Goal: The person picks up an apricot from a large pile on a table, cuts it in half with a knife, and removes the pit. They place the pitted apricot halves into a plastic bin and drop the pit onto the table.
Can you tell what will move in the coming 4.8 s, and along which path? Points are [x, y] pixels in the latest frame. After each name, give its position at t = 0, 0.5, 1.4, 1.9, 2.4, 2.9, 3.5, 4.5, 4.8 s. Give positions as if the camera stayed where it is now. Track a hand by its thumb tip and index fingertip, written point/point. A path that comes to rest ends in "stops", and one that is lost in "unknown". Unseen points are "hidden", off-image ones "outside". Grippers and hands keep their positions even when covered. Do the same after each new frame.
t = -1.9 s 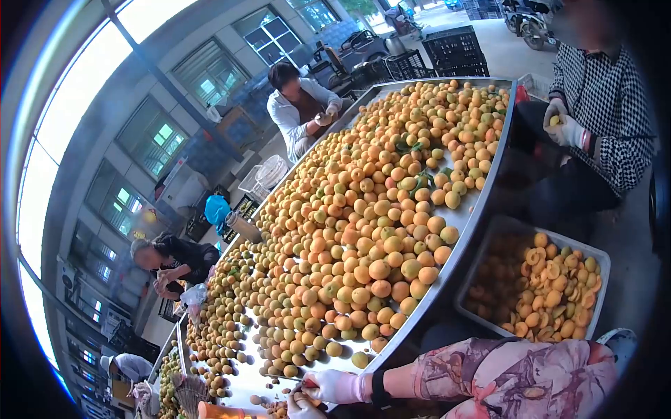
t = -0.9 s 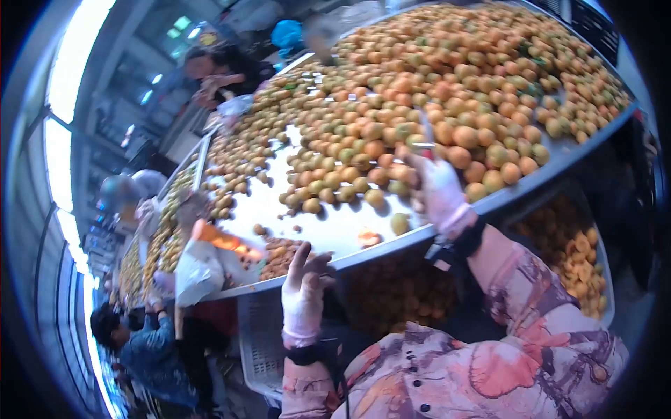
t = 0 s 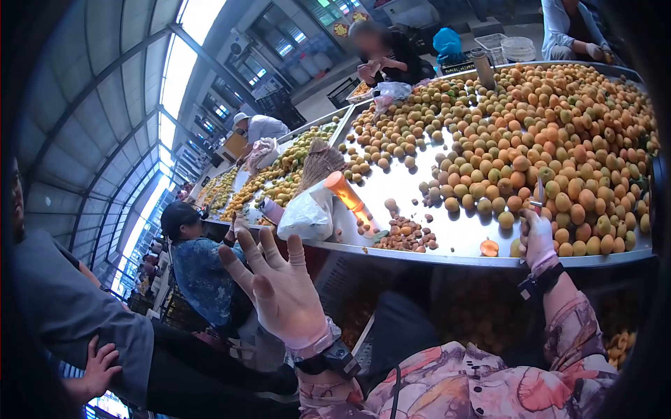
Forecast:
curved knife with red handle: [539, 200] [536, 200] [527, 206] [526, 208] [522, 206] [519, 208] [518, 209] stops
left hand: [254, 281]/[226, 244] [251, 273]/[224, 243] [213, 294]/[219, 253] [249, 283]/[236, 258] [230, 289]/[228, 268] [247, 281]/[250, 255] [270, 269]/[269, 244] [207, 163]/[198, 155] [389, 214]/[370, 198]
right hand: [527, 211]/[523, 214] [525, 211]/[523, 215] [517, 214]/[517, 221] [518, 214]/[517, 221] [515, 214]/[515, 216] [513, 217]/[512, 219] [511, 219]/[508, 222] stops

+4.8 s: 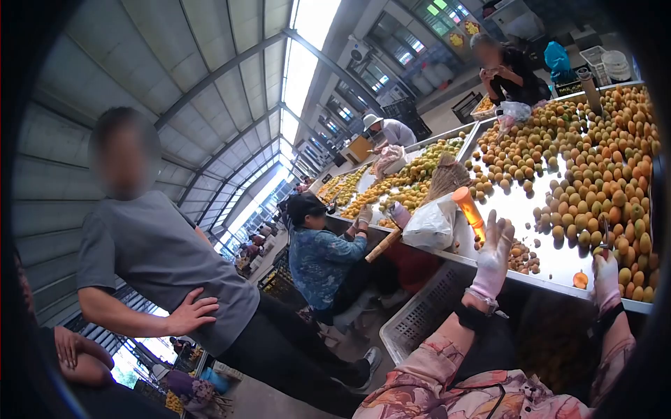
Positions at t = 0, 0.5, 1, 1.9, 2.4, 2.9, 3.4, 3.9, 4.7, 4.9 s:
curved knife with red handle: [605, 244] [600, 243] [592, 203] [602, 229] [596, 243] [584, 238] [594, 241] [626, 220] [614, 213] [592, 227]
cut orange apricot: [580, 280] [580, 280] [580, 280] [580, 280] [580, 280] [580, 280] [580, 280] [580, 280] [575, 279] [557, 335]
left hand: [507, 229]/[493, 214] [538, 284]/[524, 233] [485, 242]/[441, 205] [496, 297]/[494, 248] [484, 324]/[481, 296] [344, 328]/[280, 291] [505, 282]/[503, 275] [559, 286]/[558, 275] [574, 284]/[576, 273] [551, 330]/[564, 311]
right hand: [599, 256]/[597, 257] [594, 256]/[593, 254] [603, 202]/[592, 172] [610, 232]/[608, 228] [601, 250]/[602, 248] [586, 245]/[583, 242] [594, 250]/[591, 242] [622, 235]/[620, 230] [608, 228]/[605, 218] [589, 243]/[585, 233]

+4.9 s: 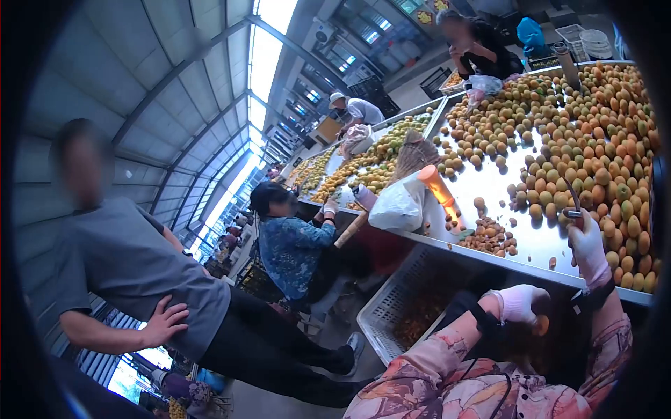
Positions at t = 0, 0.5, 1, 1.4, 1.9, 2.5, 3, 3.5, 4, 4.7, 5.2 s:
curved knife with red handle: [576, 211] [565, 218] [572, 229] [585, 220] [628, 202] hidden [551, 230] [537, 240] [530, 249] [551, 233] [540, 233]
yellow-green apricot: hidden hidden hidden hidden hidden [559, 216] [534, 261] [524, 266] [519, 267] [534, 256] [516, 253]
left hand: [533, 321]/[546, 300] [274, 291]/[266, 258] [225, 336]/[214, 301] [421, 265]/[428, 231] [569, 233]/[567, 216] [571, 232]/[566, 217] [535, 260]/[537, 250] [517, 262]/[524, 257] [517, 259]/[520, 256] [523, 250]/[530, 246] [510, 247]/[515, 238]
right hand: [573, 228]/[568, 217] [566, 235]/[561, 226] [572, 240]/[569, 237] [579, 231]/[575, 234] [623, 213]/[620, 213] [647, 187]/[645, 187] [545, 238]/[543, 238] [530, 248]/[536, 257] [528, 256]/[536, 262] [541, 238]/[541, 242] [539, 247]/[543, 243]

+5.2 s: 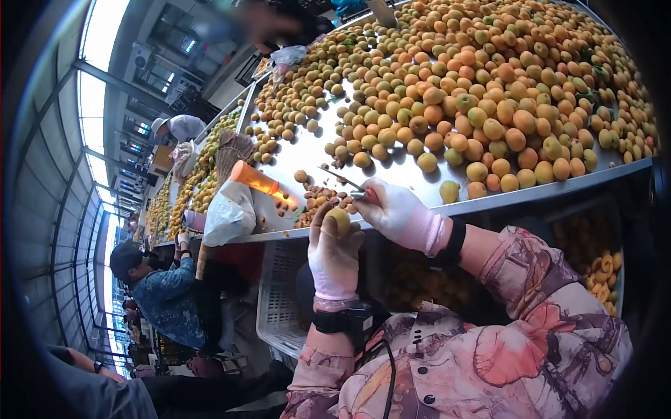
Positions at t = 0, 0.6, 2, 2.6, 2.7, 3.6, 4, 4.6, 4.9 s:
curved knife with red handle: [354, 189] [350, 215] [351, 203] [347, 213] [350, 215] [358, 215] [353, 213] [359, 210] [360, 210]
yellow-green apricot: [337, 221] [344, 222] [337, 214] [332, 210] [334, 210] [340, 207] [332, 205] [346, 200] [346, 202]
left hand: [323, 220]/[330, 205] [329, 224]/[336, 207] [348, 216]/[338, 197] [332, 221]/[327, 194] [335, 221]/[329, 198] [359, 214]/[303, 179] [329, 207]/[318, 183] [352, 207]/[336, 186] [350, 206]/[339, 187]
right hand: [358, 205]/[364, 197] [364, 230]/[366, 221] [360, 230]/[354, 229] [363, 230]/[365, 223] [366, 231]/[367, 224] [375, 229]/[376, 217] stops

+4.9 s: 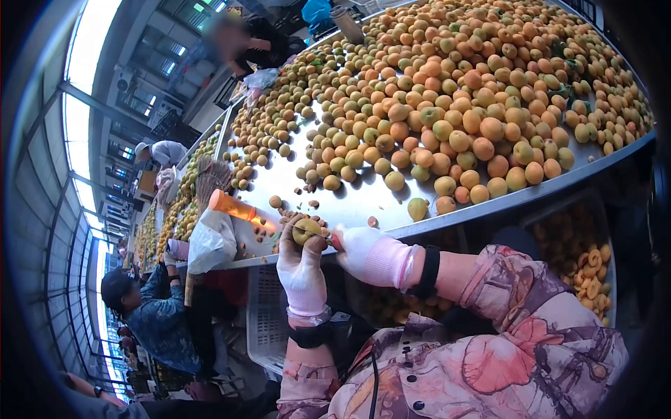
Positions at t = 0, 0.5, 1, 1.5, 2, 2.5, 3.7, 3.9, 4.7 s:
curved knife with red handle: [324, 238] [319, 244] [331, 243] [333, 223] [337, 241] [340, 254] [373, 166] [375, 171] [374, 155]
yellow-green apricot: [306, 233] [286, 233] [251, 238] [330, 234] [346, 233] [352, 245] [363, 241] [364, 240] [354, 242]
left hand: [309, 237]/[300, 218] [270, 242]/[290, 218] [232, 249]/[254, 229] [317, 226]/[335, 220] [339, 219]/[350, 223] [359, 242]/[360, 230] [375, 247]/[364, 224] [377, 244]/[370, 229] [358, 248]/[358, 228]
right hand: [341, 254]/[341, 244] [343, 253]/[342, 243] [352, 247]/[353, 240] [337, 234]/[348, 227] [344, 248]/[351, 234] [348, 253]/[345, 240] [350, 187]/[342, 183] [352, 191]/[342, 184] [355, 176]/[344, 177]

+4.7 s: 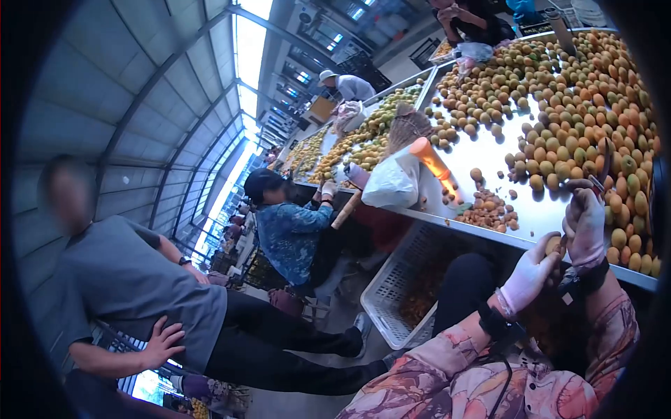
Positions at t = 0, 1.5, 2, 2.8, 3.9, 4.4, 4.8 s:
curved knife with red handle: [600, 180] [586, 182] [591, 181] [612, 178] [587, 202] [556, 231] [555, 233]
yellow-green apricot: [555, 247] [532, 223] hidden hidden hidden hidden hidden
green apricot: hidden hidden hidden hidden [560, 227] [547, 244] [555, 247]
left hand: [556, 254]/[561, 237] [529, 203]/[537, 215] [557, 289]/[562, 282] [351, 282]/[379, 186] [555, 224]/[560, 209] [539, 230]/[546, 228] [555, 232]/[557, 232]
right hand: [580, 190]/[574, 186] [575, 186]/[571, 181] [580, 193]/[576, 189] [595, 186]/[591, 181] [586, 216]/[584, 218] [560, 253]/[560, 246] [561, 255]/[560, 244]

